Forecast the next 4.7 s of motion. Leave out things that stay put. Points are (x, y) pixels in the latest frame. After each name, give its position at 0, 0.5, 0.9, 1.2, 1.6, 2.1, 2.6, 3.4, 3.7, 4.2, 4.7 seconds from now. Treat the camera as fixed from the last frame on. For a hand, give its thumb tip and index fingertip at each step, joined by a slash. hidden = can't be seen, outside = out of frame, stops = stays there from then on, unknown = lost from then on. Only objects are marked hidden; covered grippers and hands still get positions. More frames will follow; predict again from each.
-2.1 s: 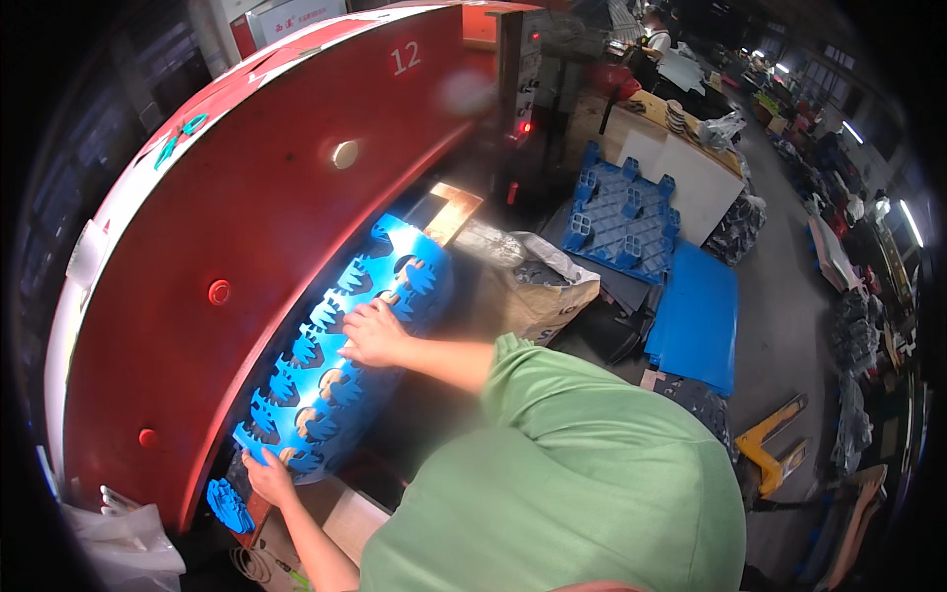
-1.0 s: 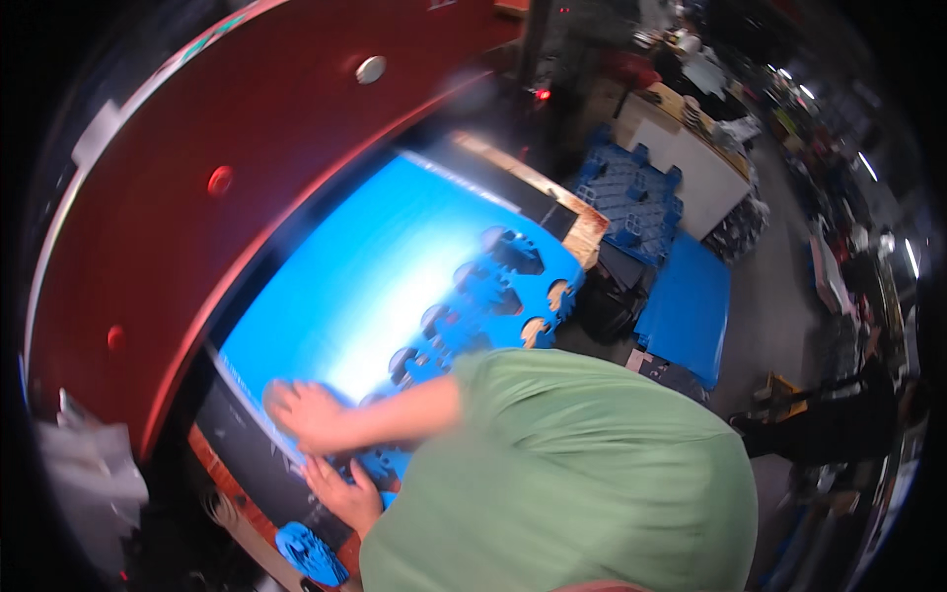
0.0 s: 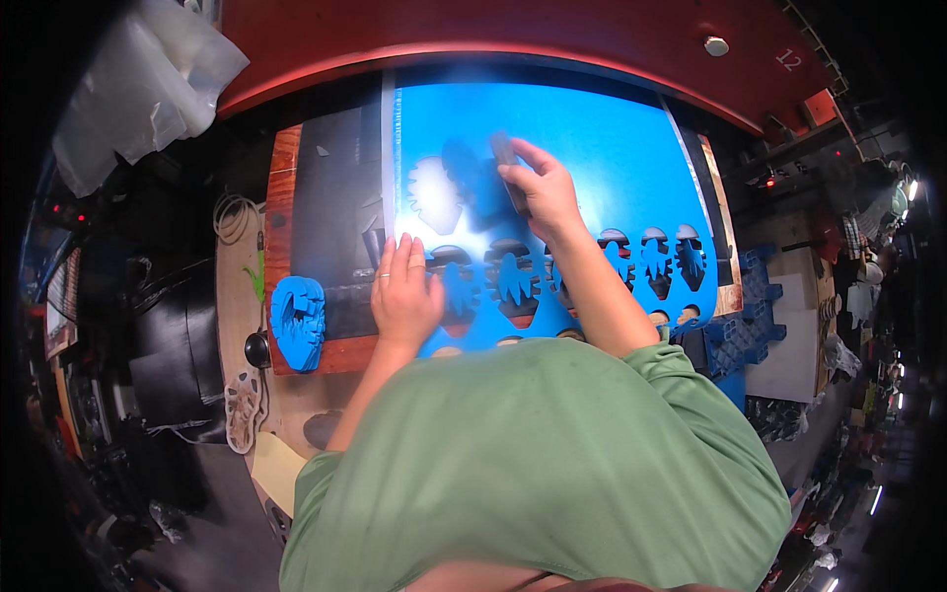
large blue sheet with cut-out holes: (547, 215) (547, 215) (547, 215) (547, 215) (547, 215) (556, 220) (562, 214) (602, 299) (602, 315) (566, 200) (554, 217)
oval metal cutting die: (511, 172) (524, 184) (510, 212) (501, 212) (494, 176) (481, 113) (481, 113) (481, 113) (481, 113) (481, 113) (476, 168)
blue cut-out piece: (471, 181) (481, 220) (469, 243) (436, 263) (360, 239) (362, 178) stops
black sliding cutting table with wooden edges: (500, 229) (500, 229) (500, 229) (500, 229) (500, 229) (500, 229) (516, 200) (542, 243) (538, 253) (503, 197) (500, 237)
left hand: (431, 277)/(419, 241) (441, 276)/(418, 241) (458, 264)/(429, 195) (400, 256)/(417, 234) (330, 249)/(341, 213) (432, 327)/(412, 298) (394, 260)/(378, 250) (402, 297)/(388, 295) (401, 310)/(389, 309) (381, 264)/(361, 265) (455, 247)/(455, 221)
right hand: (501, 171)/(511, 141) (553, 172)/(518, 141) (527, 201)/(495, 164) (505, 203)/(492, 164) (486, 195)/(490, 157) (528, 215)/(542, 172) (599, 216)/(607, 201) (582, 312)/(598, 292) (570, 326)/(590, 301) (556, 257)/(565, 232) (449, 199)/(470, 159)

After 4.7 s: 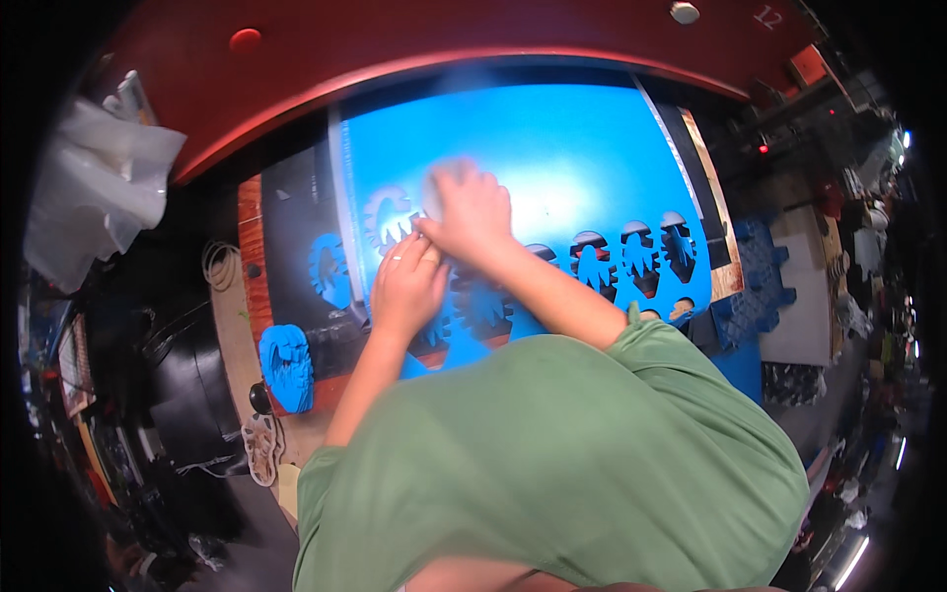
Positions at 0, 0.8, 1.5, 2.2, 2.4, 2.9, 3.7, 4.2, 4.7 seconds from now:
large blue sheet with cut-out holes: (521, 215) (521, 215) (521, 215) (530, 242) (539, 230) (547, 240) (542, 241) (547, 292) (543, 287)
oval metal cutting die: (451, 189) (512, 187) (539, 168) (525, 185) (525, 181) (542, 175) hidden hidden hidden
blue cut-out piece: hidden (466, 210) (330, 260) stops
black sliding cutting table with wooden edges: (485, 234) (485, 234) (485, 234) (485, 234) (485, 234) (508, 247) (505, 237) (521, 281) (524, 283)
left hand: (441, 269)/(437, 245) (476, 224)/(459, 218) (341, 293)/(317, 294) (361, 305)/(346, 304) (370, 309)/(357, 305) (409, 356)/(386, 343) (394, 287)/(378, 284) (397, 364)/(384, 365) (407, 360)/(391, 359)
right hand: (430, 223)/(446, 180) (510, 162)/(499, 149) (523, 165)/(540, 131) (556, 133)/(567, 113) (541, 153)/(555, 131) (595, 284)/(612, 248) (726, 108)/(720, 113) (607, 326)/(614, 316) (608, 335)/(615, 323)

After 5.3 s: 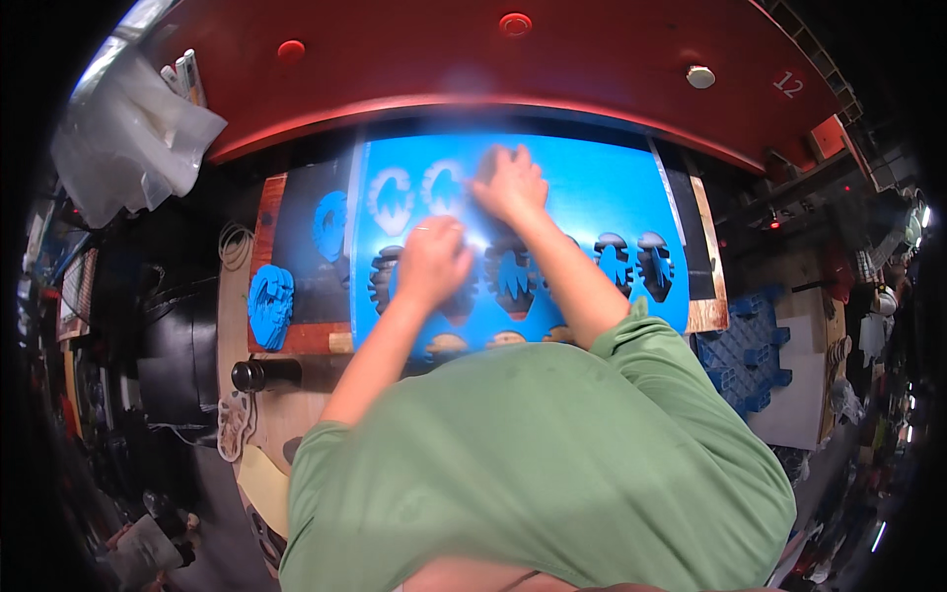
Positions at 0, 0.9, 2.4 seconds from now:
oval metal cutting die: (493, 175) (542, 167) (552, 175)
blue cut-out piece: hidden (504, 185) (337, 215)
left hand: (466, 250)/(459, 232) (487, 163)/(475, 163) (335, 279)/(308, 266)
right hand: (476, 185)/(501, 155) (536, 141)/(537, 131) (577, 285)/(593, 258)

